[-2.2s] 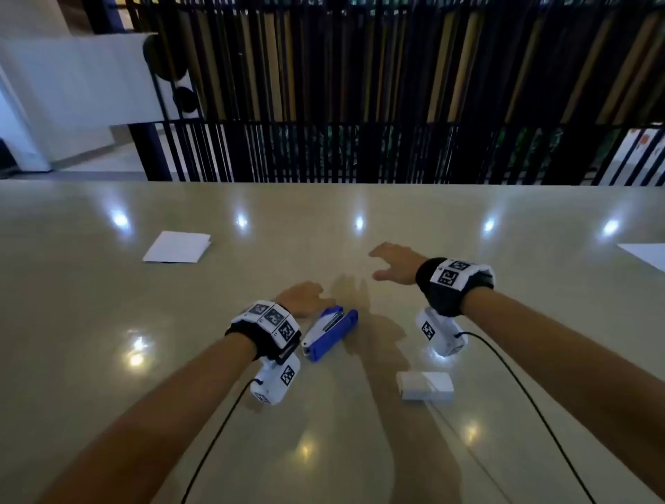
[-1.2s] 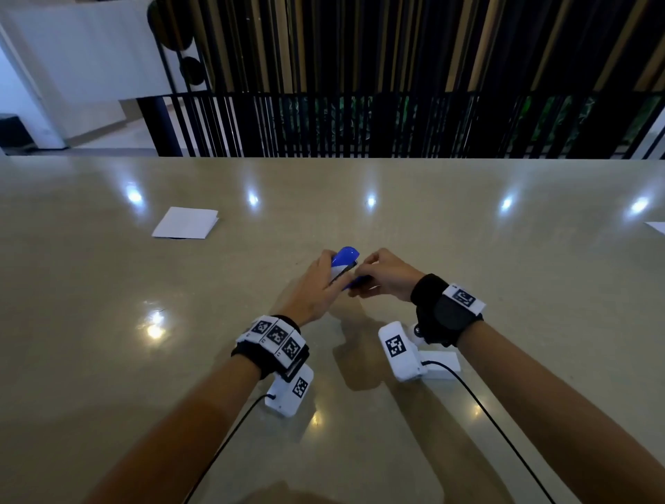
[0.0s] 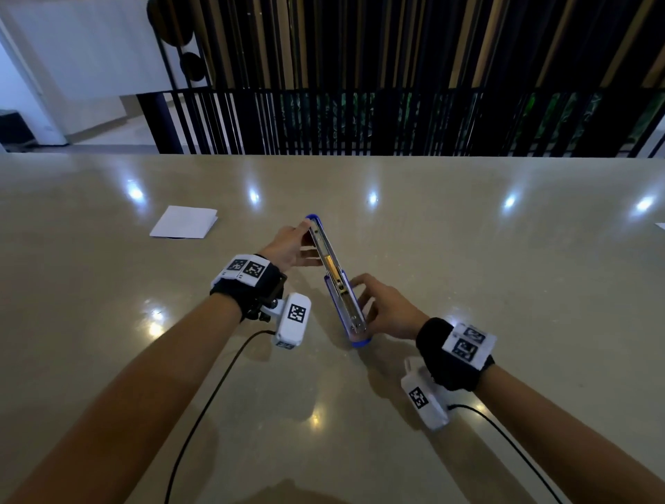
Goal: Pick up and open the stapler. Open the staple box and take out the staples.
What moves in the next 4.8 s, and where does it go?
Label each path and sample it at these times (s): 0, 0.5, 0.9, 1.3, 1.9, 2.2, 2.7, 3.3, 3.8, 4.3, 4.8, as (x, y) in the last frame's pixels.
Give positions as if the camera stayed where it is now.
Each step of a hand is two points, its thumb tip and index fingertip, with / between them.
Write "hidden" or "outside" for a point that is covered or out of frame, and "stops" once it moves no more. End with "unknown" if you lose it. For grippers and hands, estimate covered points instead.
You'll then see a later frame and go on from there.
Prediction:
blue and white stapler: (338, 283) (332, 325) (336, 345) stops
small white staple box: (414, 366) (414, 366) (414, 366) (414, 366) (424, 371) (401, 343) (335, 332) (321, 324) (299, 322) (301, 317) (317, 308)
left hand: (311, 221)/(320, 235) (319, 269)/(320, 274) (327, 283)/(326, 289) (321, 285)/(329, 274) (411, 368)/(411, 341) (386, 355)/(387, 329) (355, 335)/(345, 312) (344, 296)/(363, 289) (322, 281)/(340, 280) (319, 280)/(338, 280) (336, 275)/(343, 278)
right hand: (350, 339)/(347, 290) (345, 379)/(342, 358) (342, 381)/(340, 380) (348, 384)/(345, 376) (432, 382)/(438, 360) (397, 357)/(409, 336) (347, 346)/(357, 325) (340, 331)/(350, 306) (350, 308)/(347, 291) (356, 295)/(351, 308) (361, 303)/(357, 287)

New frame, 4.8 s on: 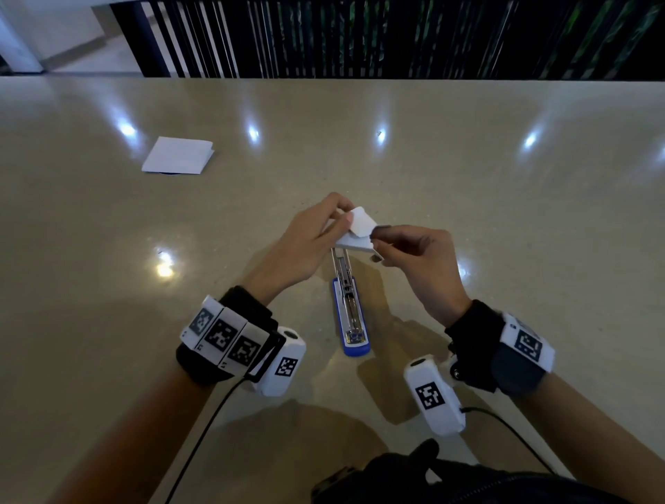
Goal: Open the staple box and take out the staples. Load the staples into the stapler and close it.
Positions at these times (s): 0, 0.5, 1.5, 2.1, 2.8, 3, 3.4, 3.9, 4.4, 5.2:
small white staple box: (355, 231) (366, 225) (369, 221) (362, 233) (316, 222) (330, 226) (337, 224) (320, 214) (329, 224) (334, 235)
silver strip of staples: hidden (389, 232) (395, 237) (392, 224) (386, 217) (376, 225) (384, 220) (374, 211) (380, 213) (381, 216)
left hand: (348, 211)/(356, 215) (361, 196)/(356, 210) (366, 182)/(363, 195) (361, 215)/(363, 236) (348, 213)/(344, 225) (363, 223)/(364, 229) (370, 233)/(367, 234) (356, 215)/(348, 209) (363, 219)/(360, 222) (369, 228)/(366, 231)
right hand: (375, 243)/(371, 224) (385, 246)/(383, 229) (385, 244)/(378, 226) (389, 226)/(398, 222) (396, 222)/(395, 214) (390, 229)/(386, 222) (394, 220)/(398, 206) (393, 218)/(399, 205) (380, 223)/(379, 206) (380, 217)/(393, 187)

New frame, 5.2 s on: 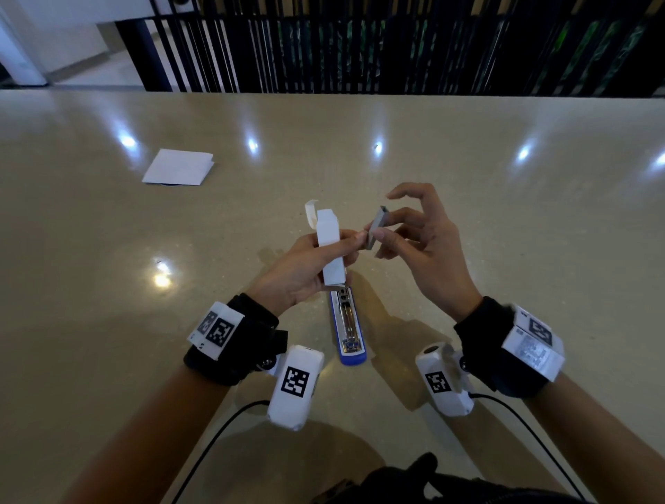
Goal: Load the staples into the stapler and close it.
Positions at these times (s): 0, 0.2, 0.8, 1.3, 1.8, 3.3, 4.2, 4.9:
small white staple box: (330, 245) (333, 247) (335, 247) (323, 244) (328, 239) (337, 232) (321, 222) (359, 224)
silver strip of staples: (376, 227) (377, 228) (384, 219) (437, 210) (414, 218) hidden hidden hidden
silver strip of staples: hidden hidden hidden (375, 225) (386, 221) (349, 221) (331, 217) hidden
left hand: (365, 238)/(362, 241) (366, 236)/(368, 244) (369, 235)/(363, 238) (355, 235)/(351, 235) (365, 241)/(358, 236) (371, 255)/(364, 243) (357, 247)/(352, 230) (376, 261)/(370, 219)
right hand: (375, 227)/(387, 199) (378, 227)/(385, 208) (385, 224)/(398, 192) (437, 202)/(434, 198) (383, 217)/(380, 216) (351, 221)/(348, 221) (342, 216)/(339, 214) (344, 243)/(364, 234)

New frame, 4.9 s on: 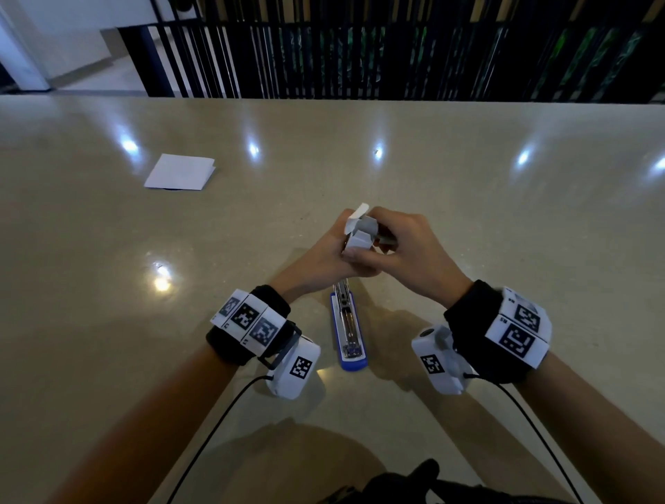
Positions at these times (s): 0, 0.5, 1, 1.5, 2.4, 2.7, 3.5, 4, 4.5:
small white staple box: (361, 232) (450, 285) (454, 278) stops
silver strip of staples: hidden hidden hidden (356, 268) (372, 292) (367, 293) (369, 294) (372, 294) (375, 294)
left hand: (377, 266)/(371, 225) (368, 270)/(362, 237) (363, 248)/(365, 247) (355, 263)/(351, 261) (350, 305)/(342, 288) (350, 305)/(340, 287) (350, 306)/(340, 289) (368, 299)/(358, 292) (367, 292)/(361, 291)
right hand: (345, 249)/(365, 240) (434, 282)/(449, 267) (381, 261)/(384, 259) (347, 275)/(352, 266) (378, 299)/(378, 290) (371, 297)/(372, 288) (372, 300)/(372, 292) (370, 296)/(372, 292) (376, 299)/(377, 292)

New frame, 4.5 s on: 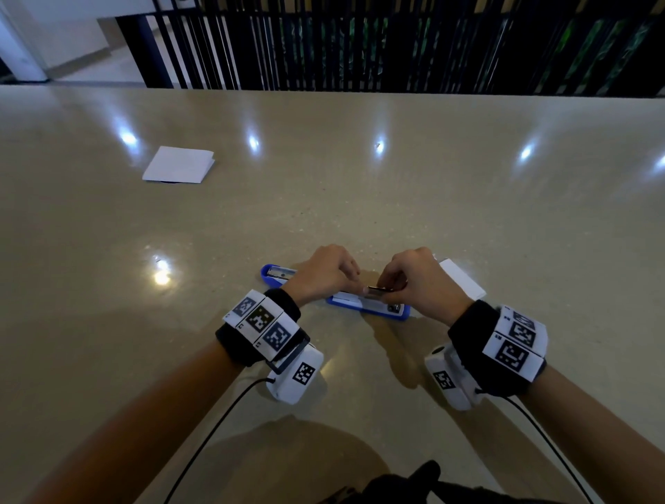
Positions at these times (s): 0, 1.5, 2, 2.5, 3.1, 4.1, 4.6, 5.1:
blue and white stapler: (344, 297) (345, 294) (344, 292) (344, 291) (351, 286) (370, 294) (352, 266) (340, 246)
left hand: (369, 288)/(362, 286) (370, 272)/(361, 276) (359, 295)/(358, 284) (338, 299)/(340, 281) (336, 270)/(334, 246) (380, 288)/(379, 274) (337, 265)/(332, 255) (324, 244)/(320, 235)
right hand: (378, 295)/(379, 288) (379, 283)/(380, 278) (380, 290)/(380, 281) (382, 295)/(378, 284) (386, 300)/(386, 280) (389, 291)/(385, 276) (369, 264)/(358, 251) (353, 245)/(347, 231)

